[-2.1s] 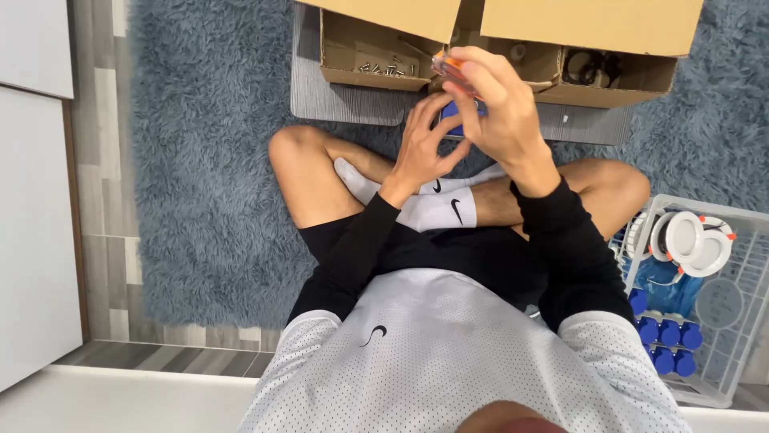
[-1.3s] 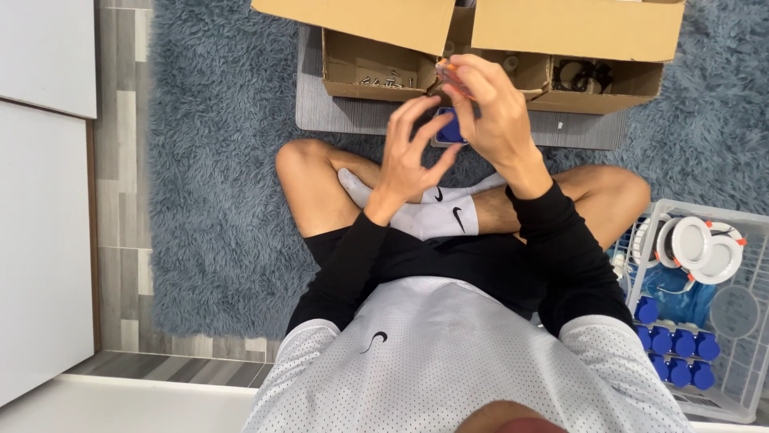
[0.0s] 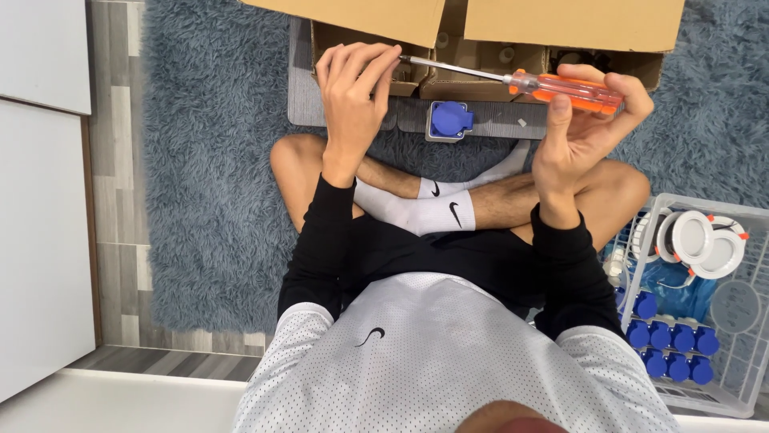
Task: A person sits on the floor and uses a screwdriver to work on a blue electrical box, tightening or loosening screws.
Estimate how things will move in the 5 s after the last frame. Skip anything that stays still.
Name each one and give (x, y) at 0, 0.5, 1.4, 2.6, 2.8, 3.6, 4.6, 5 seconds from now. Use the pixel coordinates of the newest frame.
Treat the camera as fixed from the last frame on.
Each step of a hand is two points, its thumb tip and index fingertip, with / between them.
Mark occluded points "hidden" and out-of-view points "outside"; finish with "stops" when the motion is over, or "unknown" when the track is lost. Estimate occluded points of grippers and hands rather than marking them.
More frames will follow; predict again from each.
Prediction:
orange-handled screwdriver: (526, 84) (536, 108) (505, 158) (419, 102) (426, 102) (423, 88) (435, 100) (434, 100)
small metal screw: (399, 57) (399, 83) hidden hidden hidden hidden hidden hidden
left hand: (395, 62)/(399, 52) (393, 90)/(388, 82) (460, 187)/(451, 152) (431, 122)/(410, 78) (446, 122)/(424, 74) (441, 99)/(432, 66) (427, 97)/(452, 61) (426, 100)/(446, 60)
right hand: (560, 94)/(609, 84) (575, 115)/(626, 103) (513, 164)/(561, 132) (447, 146)/(467, 116) stops

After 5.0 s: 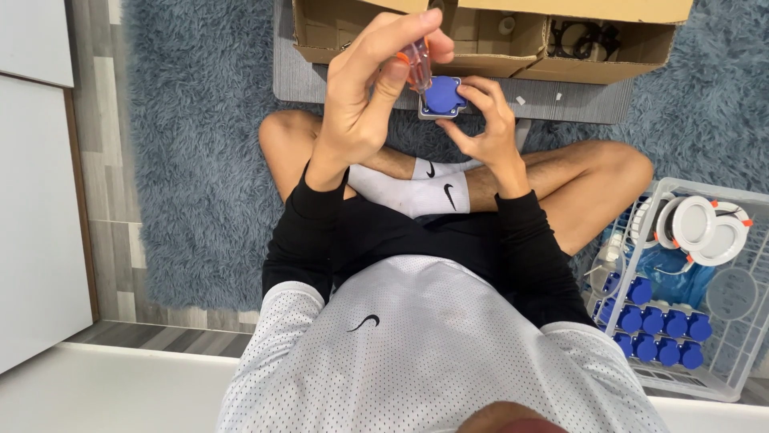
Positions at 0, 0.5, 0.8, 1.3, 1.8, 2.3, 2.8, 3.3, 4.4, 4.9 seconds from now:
left hand: (410, 66)/(432, 20) (423, 68)/(442, 26) (440, 69)/(444, 18) (433, 73)/(443, 23) (429, 71)/(432, 17) (431, 62)/(437, 11) (432, 64)/(441, 12) (441, 78)/(439, 17) (432, 69)/(440, 14) (434, 69)/(443, 19)

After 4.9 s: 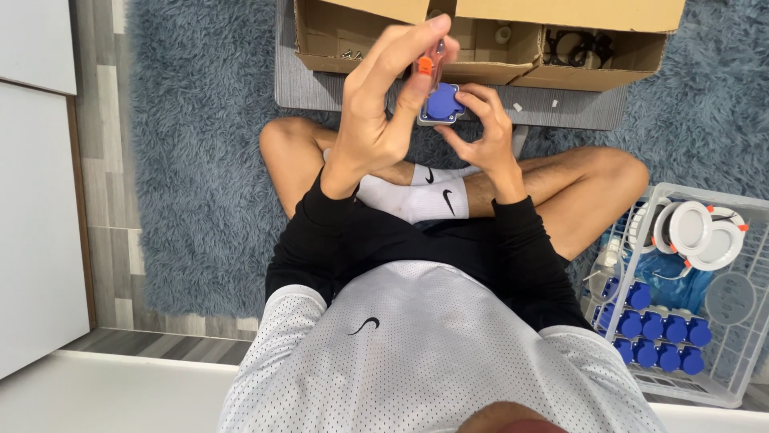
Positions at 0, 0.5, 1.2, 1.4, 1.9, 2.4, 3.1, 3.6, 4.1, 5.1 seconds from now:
orange-handled screwdriver: (430, 69) (427, 71) (431, 70) (428, 73) (426, 65) (437, 66) (433, 70) (437, 70) (432, 76) (278, 51)
left hand: (435, 74)/(443, 25) (450, 89)/(441, 34) (433, 76)/(443, 31) (462, 90)/(445, 37) (452, 82)/(442, 32) (444, 77)/(448, 33) (460, 87)/(449, 37) (442, 82)/(447, 35) (435, 86)/(445, 36) (292, 54)/(154, 55)

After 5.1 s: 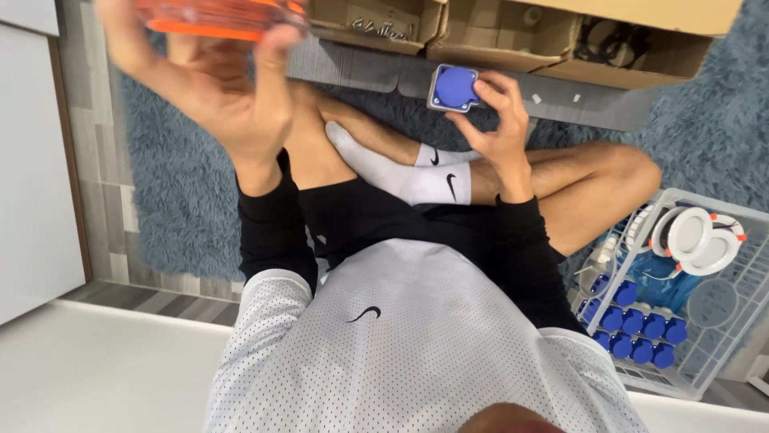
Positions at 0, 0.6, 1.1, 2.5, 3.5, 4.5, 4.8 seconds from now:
orange-handled screwdriver: (270, 17) outside (266, 5) (343, 108) (309, 95) (406, 47) (420, 21)
small metal screw: hidden hidden outside (448, 147) (450, 123) (439, 81) (442, 77)
left hand: (288, 19)/(112, 15) (325, 1)/outside (276, 9)/outside (332, 106)/(249, 61) (298, 93)/(204, 56) (419, 64)/(367, 14) (445, 46)/outside
right hand: (449, 113)/(476, 82) (446, 116)/(473, 88) (448, 116)/(476, 85) (454, 148)/(465, 138) (454, 154)/(483, 119) (432, 110)/(440, 118) (431, 109)/(441, 119)

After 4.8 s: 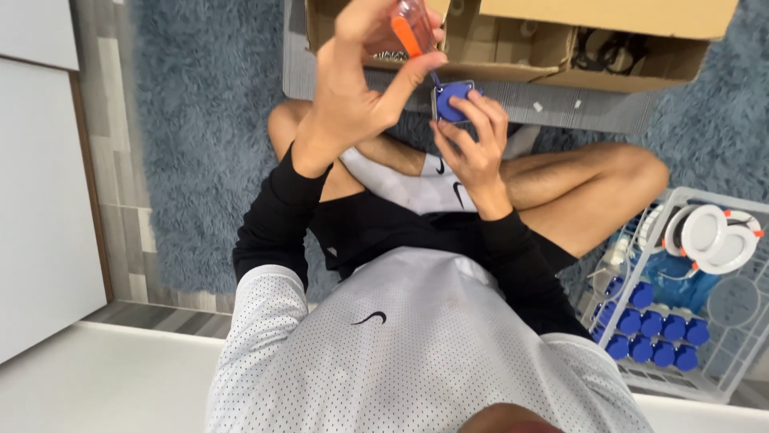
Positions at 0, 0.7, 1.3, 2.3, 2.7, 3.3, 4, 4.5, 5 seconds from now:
orange-handled screwdriver: (416, 38) (459, 27) (464, 24) (448, 35) (447, 31) (444, 25) (447, 37) (450, 42) (464, 50)
blue and white electrical socket box: (454, 103) (454, 102) (455, 102) (452, 100) (454, 100) (452, 97) (460, 89) stops
left hand: (442, 60)/outside (452, 14)/outside (491, 51)/outside (470, 54)/(463, 28) (463, 56)/(463, 52) (443, 8)/outside (440, 5)/(452, 16) (437, 10)/(454, 24) (464, 24)/(472, 31)
right hand: (434, 120)/(445, 129) (433, 119)/(445, 131) (433, 119)/(446, 133) (431, 120)/(442, 130) (431, 117)/(443, 129) (433, 115)/(444, 127) (439, 109)/(450, 121) stops

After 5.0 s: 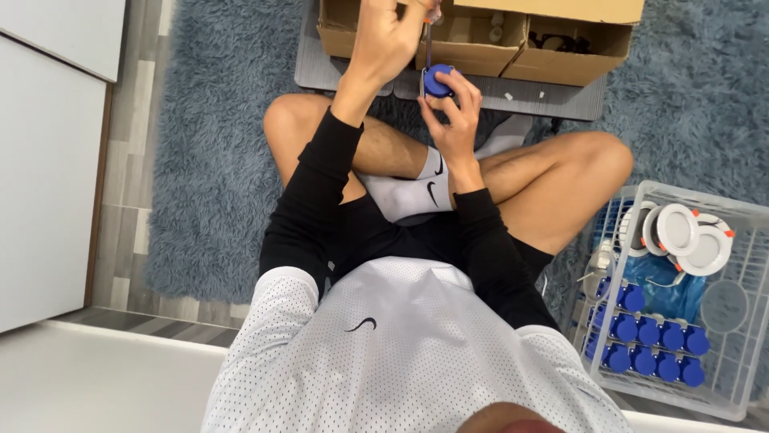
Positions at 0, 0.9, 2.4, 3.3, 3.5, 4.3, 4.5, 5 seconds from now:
orange-handled screwdriver: (430, 17) (432, 22) outside (388, 22) (396, 116) (429, 241) (424, 238) (387, 230)
blue and white electrical socket box: (439, 82) (437, 82) (435, 89) (437, 91) (440, 89) (449, 142) (454, 175) (440, 203)
left hand: outside/(437, 2) outside/(432, 3) (443, 7)/outside (412, 53)/outside (419, 146)/(423, 123) (421, 242)/(442, 247) (417, 242)/(435, 247) (414, 193)/(429, 183)
right hand: (420, 97)/(428, 106) (419, 97)/(427, 105) (417, 107)/(425, 115) (420, 109)/(428, 117) (422, 104)/(432, 110) (434, 157)/(462, 118) (443, 190)/(465, 154) (435, 222)/(448, 179)

